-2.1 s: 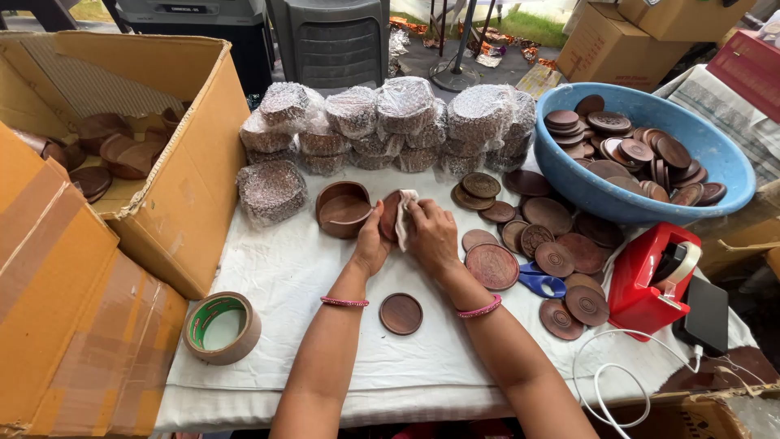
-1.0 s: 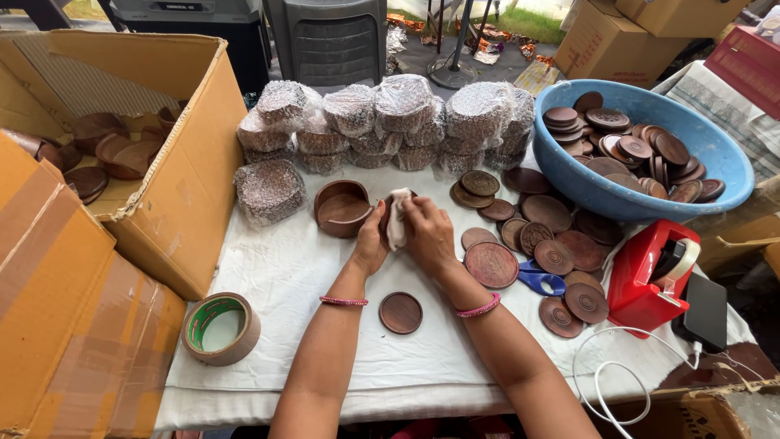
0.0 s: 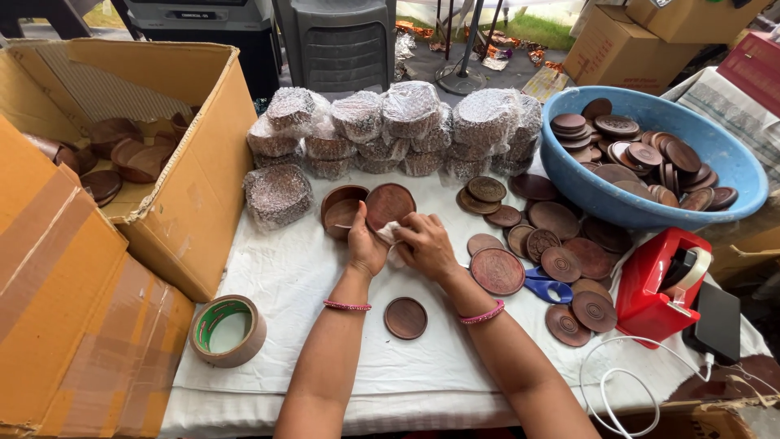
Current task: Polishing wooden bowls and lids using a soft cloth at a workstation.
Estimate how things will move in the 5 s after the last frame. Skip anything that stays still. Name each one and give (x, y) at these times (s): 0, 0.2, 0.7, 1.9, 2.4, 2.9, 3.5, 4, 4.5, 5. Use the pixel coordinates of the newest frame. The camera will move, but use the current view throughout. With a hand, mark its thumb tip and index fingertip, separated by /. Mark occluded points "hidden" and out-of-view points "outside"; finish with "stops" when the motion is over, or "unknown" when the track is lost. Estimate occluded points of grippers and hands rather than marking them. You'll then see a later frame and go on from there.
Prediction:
white polishing cloth: (390, 233) (415, 205) (401, 232) (387, 236) (428, 207) (396, 206) (400, 195) (390, 200) (459, 215) (439, 213)
reddish-brown wooden lid: (389, 206) (395, 215) (396, 212) (392, 210) (401, 214) (391, 229) (393, 223) (408, 219) (427, 236) (423, 237)
left hand: (358, 202)/(387, 196) (370, 202)/(399, 200) (368, 203)/(397, 201) (364, 203)/(390, 201) (373, 202)/(395, 199) (370, 203)/(413, 196) (381, 202)/(412, 188) (379, 207)/(406, 203) (415, 215)/(437, 212) (413, 213)/(437, 213)
right hand: (400, 245)/(398, 234) (420, 220)/(420, 206) (402, 235)/(407, 230) (398, 245)/(396, 239) (419, 211)/(424, 202) (392, 235)/(406, 193) (384, 239)/(399, 192) (389, 238)/(391, 202) (501, 195)/(476, 205) (458, 203)/(453, 202)

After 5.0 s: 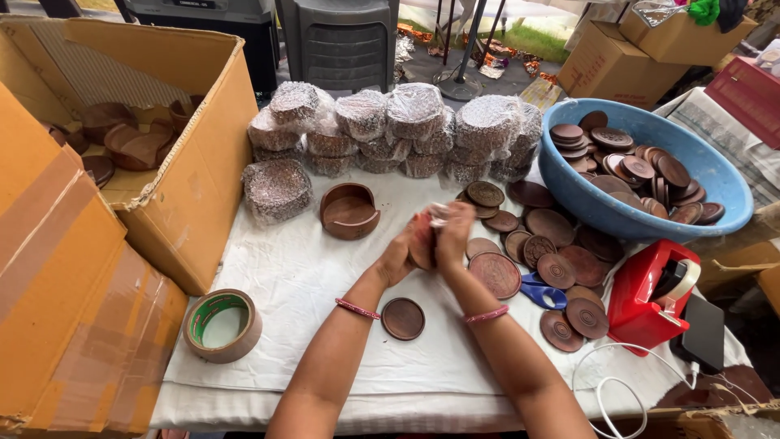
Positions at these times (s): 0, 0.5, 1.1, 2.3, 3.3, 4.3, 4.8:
white polishing cloth: (438, 216) (409, 197) (430, 204) (418, 223) (484, 248) (418, 226) (436, 228)
reddish-brown wooden lid: (422, 240) (396, 228) (415, 235) (349, 199) (352, 209) stops
reddish wooden lid with rim: (495, 276) (495, 276) (495, 276) (495, 276) (478, 267) (413, 240) (424, 243)
left hand: (412, 216)/(436, 216) (376, 202)/(409, 199) (424, 229)/(428, 217) (361, 200)/(354, 194) (413, 227)/(409, 216) (402, 209)/(433, 208) (427, 231)/(437, 226)
right hand: (457, 207)/(452, 206) (407, 216)/(409, 198) (431, 204)/(434, 194) (407, 226)/(425, 217) (467, 267)/(489, 232) (421, 222)/(439, 191) (433, 210)/(440, 208)

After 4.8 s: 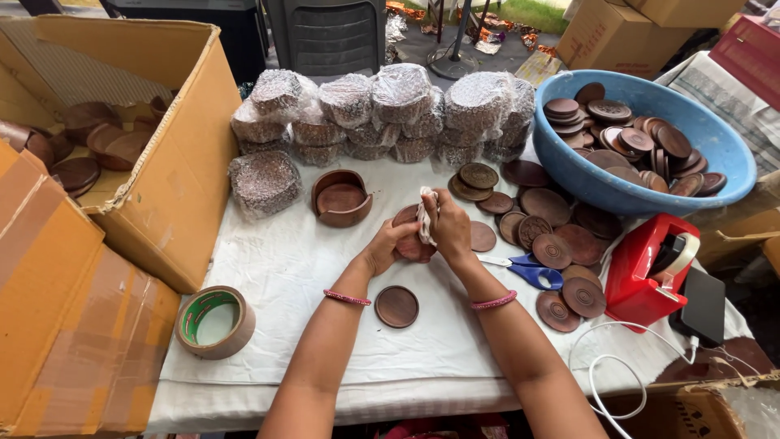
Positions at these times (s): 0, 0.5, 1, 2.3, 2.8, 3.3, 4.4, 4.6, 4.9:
white polishing cloth: (427, 216) (383, 225) (418, 225) (409, 191) (408, 204) (390, 208) (376, 216) (398, 217) (386, 217)
reddish wooden lid with rim: (411, 233) (387, 209) (392, 206) (390, 224) (384, 219) (384, 229) (381, 207) (386, 218) (393, 215)
left hand: (417, 220)/(428, 215) (355, 198)/(389, 198) (363, 197)/(376, 191) (373, 202)/(400, 192) (362, 198)/(390, 188) (373, 202)/(400, 201) (351, 200)/(373, 192) (368, 200)/(389, 189) (370, 202)/(392, 191)
right hand: (423, 198)/(431, 195) (387, 242)/(383, 233) (430, 197)/(425, 194) (406, 218)/(404, 198) (407, 229)/(404, 219) (394, 240)/(382, 222) (392, 248)/(379, 231) (410, 225)/(410, 221) (398, 244)/(396, 231)

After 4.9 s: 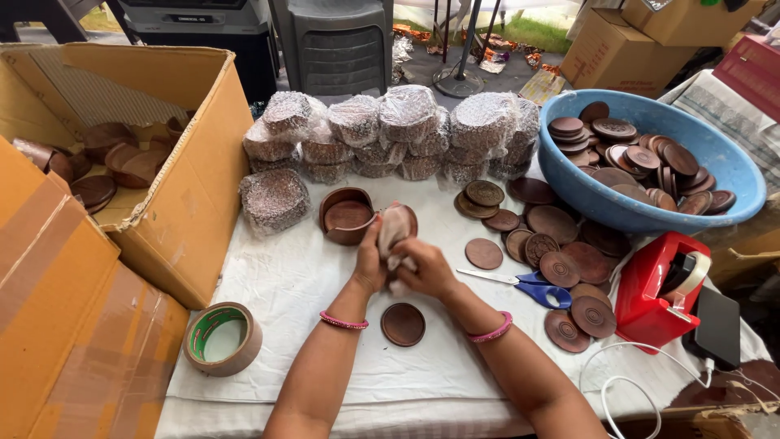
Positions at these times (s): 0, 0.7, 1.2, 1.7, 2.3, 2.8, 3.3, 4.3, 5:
white polishing cloth: (392, 232) (408, 248) (412, 214) (412, 224) (412, 228) (415, 219) (399, 228) (419, 215) (421, 213)
left hand: (377, 217)/(398, 205) (393, 222)/(417, 227) (380, 220)/(402, 212) (365, 215)/(395, 210) (366, 214)/(392, 208) (385, 219)/(411, 217) (382, 218)/(409, 219) (386, 222)/(407, 216) (380, 217)/(402, 212)
right hand: (404, 259)/(403, 246) (411, 233)/(417, 222) (418, 236)/(412, 217) (419, 242)/(412, 234) (417, 240)/(416, 225) (420, 242)/(415, 216) (409, 253)/(396, 232) (418, 242)/(415, 212) (423, 239)/(419, 210)

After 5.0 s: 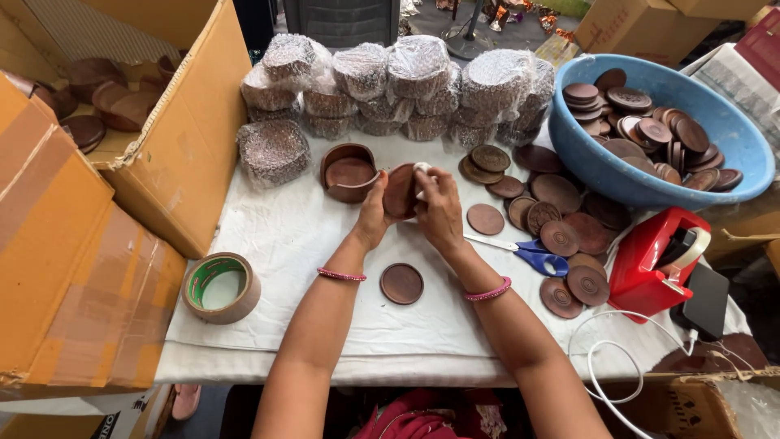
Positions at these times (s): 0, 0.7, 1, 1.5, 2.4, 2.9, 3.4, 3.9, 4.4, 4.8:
white polishing cloth: (422, 172) (403, 185) (410, 194) (420, 174) (393, 203) (417, 174) (404, 173) (399, 206) (438, 182) (417, 172)
reddish wooden lid with rim: (401, 191) (405, 187) (395, 186) (402, 193) (394, 179) (404, 194) (407, 189) (390, 179) (416, 180) (404, 188)
left hand: (379, 175)/(402, 171) (386, 175)/(409, 175) (370, 171)/(397, 170) (383, 175)/(408, 175) (367, 168)/(394, 167) (388, 176)/(411, 175) (383, 174)/(412, 177) (362, 170)/(387, 167) (377, 175)/(385, 166) (389, 181)/(404, 175)
right hand: (423, 200)/(420, 169) (408, 202)/(400, 182) (409, 213)/(404, 203) (421, 197)/(418, 170) (403, 223)/(390, 209) (418, 197)/(411, 176) (408, 202)/(398, 180) (400, 215)/(396, 213) (425, 186)/(438, 169) (413, 204)/(407, 172)

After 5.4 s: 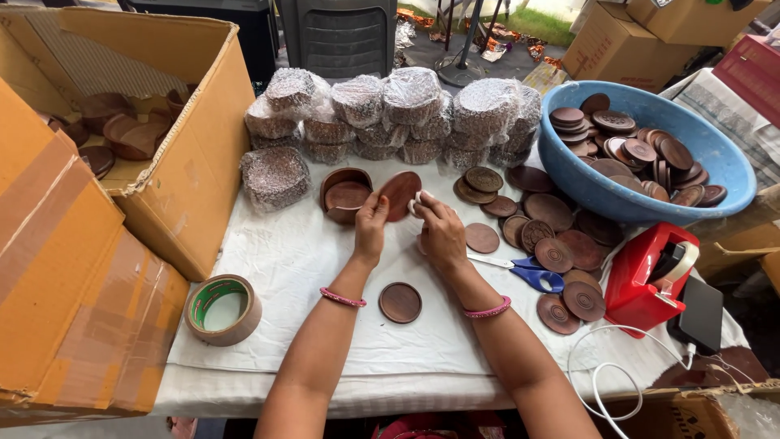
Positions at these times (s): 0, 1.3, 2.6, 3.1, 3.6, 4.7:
white polishing cloth: (417, 204) (474, 183) (401, 209) (433, 176) (407, 203) (418, 189)
reddish wooden lid with rim: (399, 196) (351, 190) stops
brown wooden lid: (548, 212) (548, 212) (412, 201) (414, 211) (398, 199) (403, 212)
left hand: (384, 196)/(394, 184) (402, 213)/(394, 193) (382, 202)/(404, 218) (399, 199)/(425, 198) (371, 192)/(394, 190) (391, 199)/(409, 196)
right hand: (431, 220)/(416, 205) (476, 192)/(466, 186) (404, 218)/(412, 214) (414, 206)/(433, 173) (410, 219)/(398, 214) (410, 226)/(407, 196)

